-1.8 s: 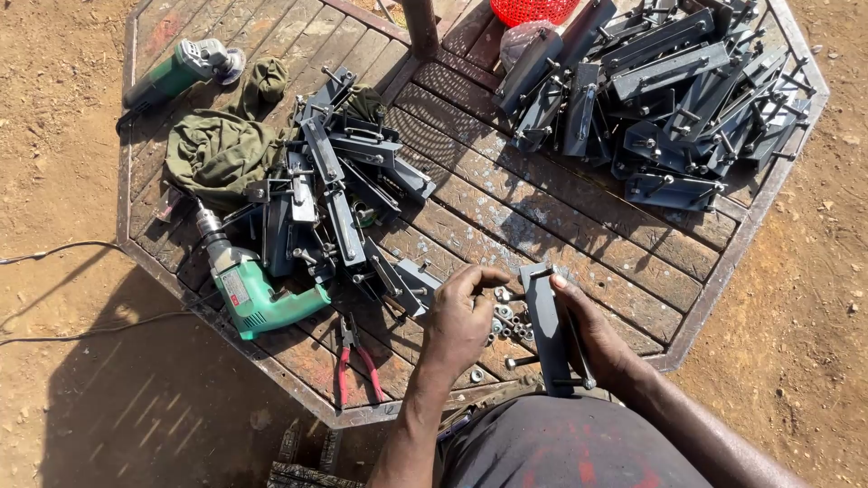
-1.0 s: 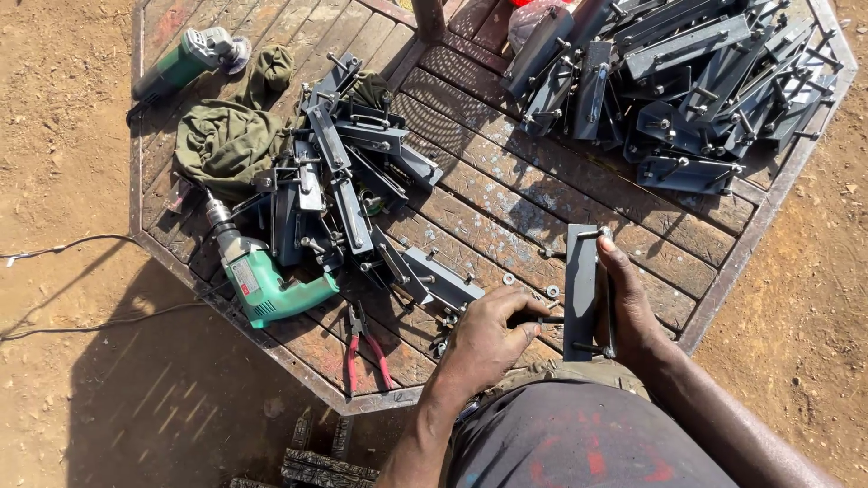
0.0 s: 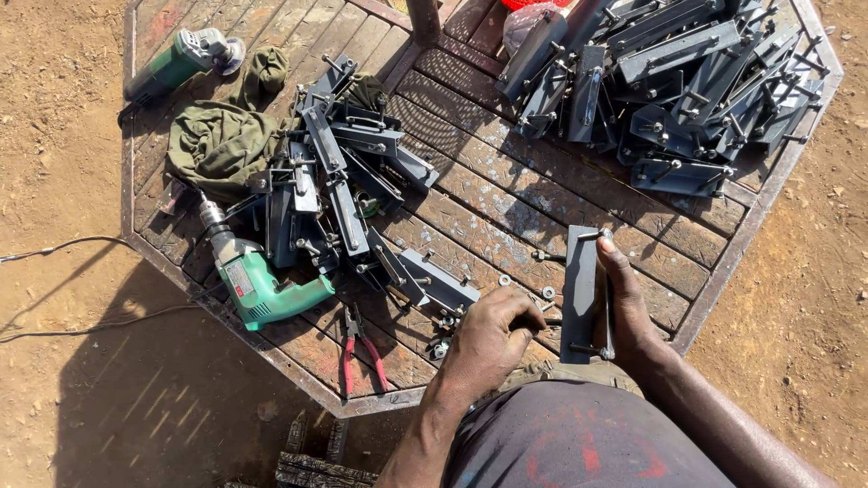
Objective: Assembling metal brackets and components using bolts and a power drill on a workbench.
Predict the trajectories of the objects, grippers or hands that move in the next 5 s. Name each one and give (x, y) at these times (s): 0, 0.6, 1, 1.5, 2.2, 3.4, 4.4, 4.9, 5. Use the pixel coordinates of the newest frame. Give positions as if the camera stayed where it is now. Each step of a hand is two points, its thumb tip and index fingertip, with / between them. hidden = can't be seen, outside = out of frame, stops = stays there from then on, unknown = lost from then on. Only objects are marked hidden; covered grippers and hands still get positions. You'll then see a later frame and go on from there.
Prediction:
dark grey steel bracket with bolts: (580, 294) (584, 296) (581, 295) (580, 295) (572, 301) (557, 307) (546, 329) (536, 327) (536, 329)
small steel nut: hidden hidden hidden hidden (547, 293) hidden (518, 273) (504, 272) (506, 275)
left hand: (535, 326)/(542, 324) (541, 323)/(547, 323) (539, 315)/(535, 303) (540, 319)/(549, 303) (533, 300)/(547, 292) (540, 294)/(548, 292) (520, 271)/(522, 274) (503, 274)/(502, 269) (505, 276)/(506, 274)
right hand: (606, 243)/(580, 268) (602, 241)/(577, 267) (606, 240)/(583, 266) (602, 242)/(580, 267) (593, 255)/(556, 269) (586, 251)/(532, 264) (572, 271)/(515, 280) (549, 273)/(499, 282) (547, 276)/(500, 282)

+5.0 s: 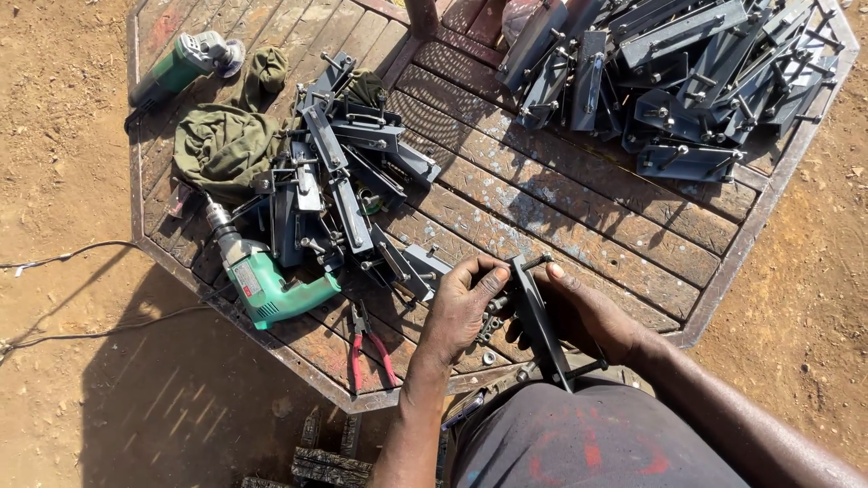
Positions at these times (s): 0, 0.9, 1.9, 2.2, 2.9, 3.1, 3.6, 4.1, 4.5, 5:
dark grey steel bracket with bolts: (540, 323) (542, 317) (551, 320) (550, 318) (551, 316) (550, 316) (563, 304) stops
small steel nut: (507, 268) (506, 267) (510, 266) (506, 262) (510, 263) (506, 260) (540, 247) (550, 244) stops
left hand: (507, 270)/(508, 268) (507, 272)/(504, 262) (506, 262)/(505, 257) (497, 249)/(503, 249) (505, 258)/(510, 253) (499, 257)/(509, 256) (529, 304)/(537, 298) (552, 346)/(553, 322) (552, 344)/(548, 327) (544, 353)/(538, 340)
right hand: (549, 269)/(502, 275) (545, 261)/(505, 294) (545, 264)/(524, 311) (543, 258)/(520, 315) (541, 264)/(524, 312) (548, 261)/(527, 308) (575, 246)/(544, 290) (592, 240)/(550, 293) stops

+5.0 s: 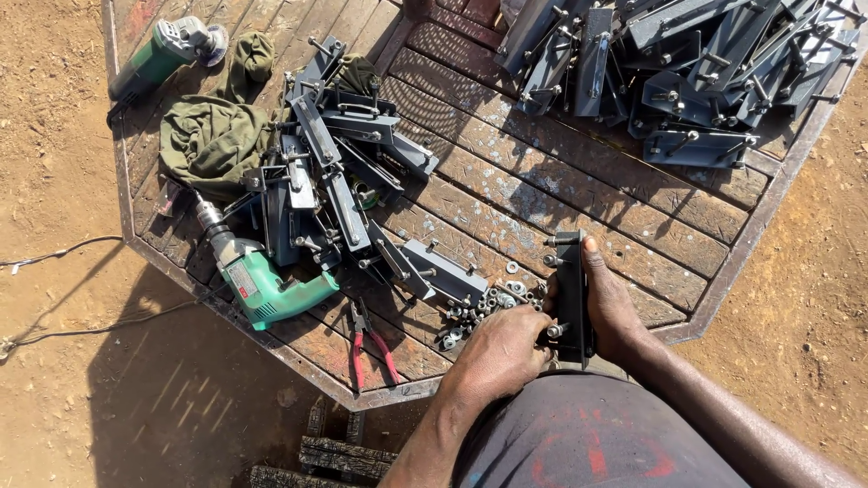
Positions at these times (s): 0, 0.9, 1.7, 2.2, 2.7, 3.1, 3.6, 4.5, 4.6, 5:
dark grey steel bracket with bolts: (571, 297) (577, 298) (616, 259) (606, 267) stops
small steel nut: (552, 240) (560, 241) (616, 192) (591, 202) (599, 201) (601, 198) (598, 201) stops
small steel nut: hidden (553, 353) (576, 314) hidden hidden hidden (570, 324) (570, 335) stops
left hand: (547, 353)/(541, 339) (548, 346)/(554, 341) (567, 317)/(566, 314) (560, 328)/(569, 318) (540, 341)/(573, 314) (544, 343)/(568, 317) (538, 328)/(572, 295) (568, 317)/(567, 323) (571, 336)/(573, 322) (568, 335)/(578, 317)
right hand: (590, 236)/(551, 290) (596, 237)/(559, 283) (665, 201)/(599, 221) (638, 205)/(581, 240) (654, 205)/(589, 248) (657, 204)/(594, 247) (652, 204)/(589, 252) (637, 211)/(574, 239) (642, 212)/(575, 237) (649, 206)/(576, 228)

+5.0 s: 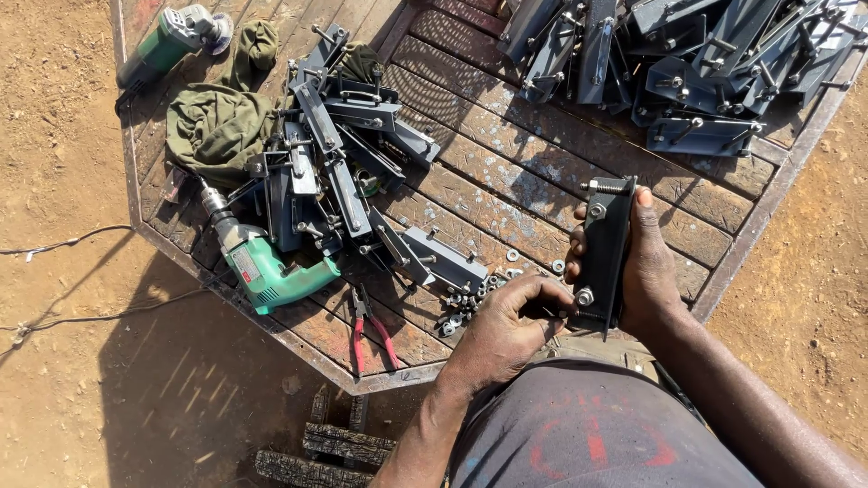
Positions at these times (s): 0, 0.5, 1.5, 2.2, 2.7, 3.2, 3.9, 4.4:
right hand: (647, 189)/(574, 211) (646, 192)/(573, 216) (642, 196)/(571, 220) (634, 197)/(568, 220) stops

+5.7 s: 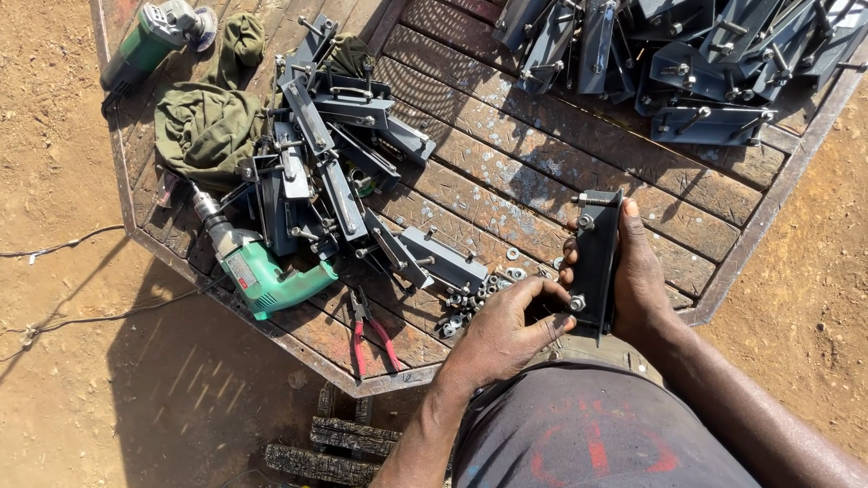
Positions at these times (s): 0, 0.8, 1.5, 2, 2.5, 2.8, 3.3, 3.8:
dark grey steel bracket with bolts: (594, 263) (587, 270) (576, 272) (586, 278) (589, 287) (579, 290) (594, 250) (608, 116)
left hand: (566, 316)/(568, 301) (533, 286)/(547, 275) (522, 259)/(533, 252) (521, 255)/(530, 246) (397, 260)/(370, 237) (392, 274)/(365, 265) (405, 251)/(384, 254) (419, 264)/(394, 260)
right hand: (630, 202)/(567, 227) (618, 203)/(564, 230) (588, 216)/(561, 240) (569, 244)/(580, 247) (563, 265)/(573, 269) (556, 265)/(564, 270) (563, 236)/(584, 228) (697, 97)/(719, 84)

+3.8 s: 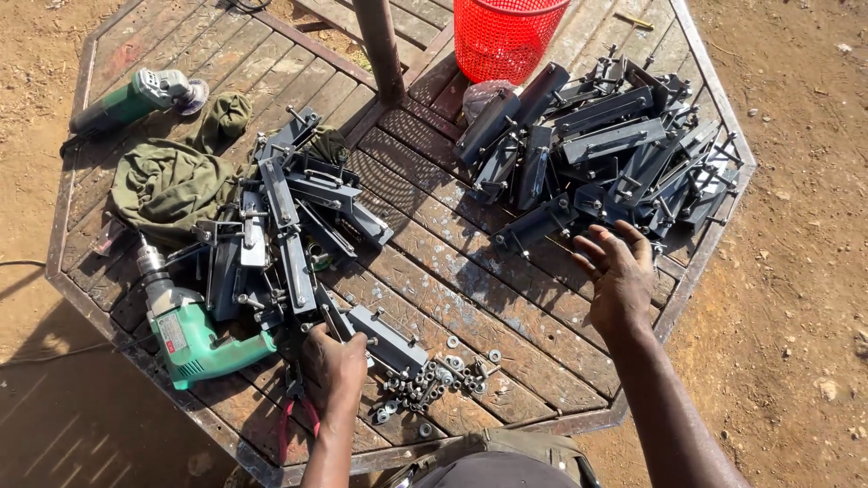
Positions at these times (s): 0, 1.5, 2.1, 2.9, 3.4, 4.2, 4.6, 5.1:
dark grey steel bracket with bolts: (335, 320) (461, 437) (493, 409) (455, 432) outside outside (143, 444) (86, 389)
left hand: (364, 341)/(339, 335) (423, 464)/(435, 448) (422, 402)/(422, 404) (386, 435)/(400, 415) outside/(204, 476) outside (122, 463)/(125, 461) (44, 407)/(83, 377)
right hand: (603, 232)/(620, 223) (502, 345)/(485, 365) (486, 351)/(480, 371) (460, 358)/(454, 396) (319, 435)/(299, 481) (143, 418)/(168, 444) (177, 373)/(199, 392) (130, 332)/(153, 359)

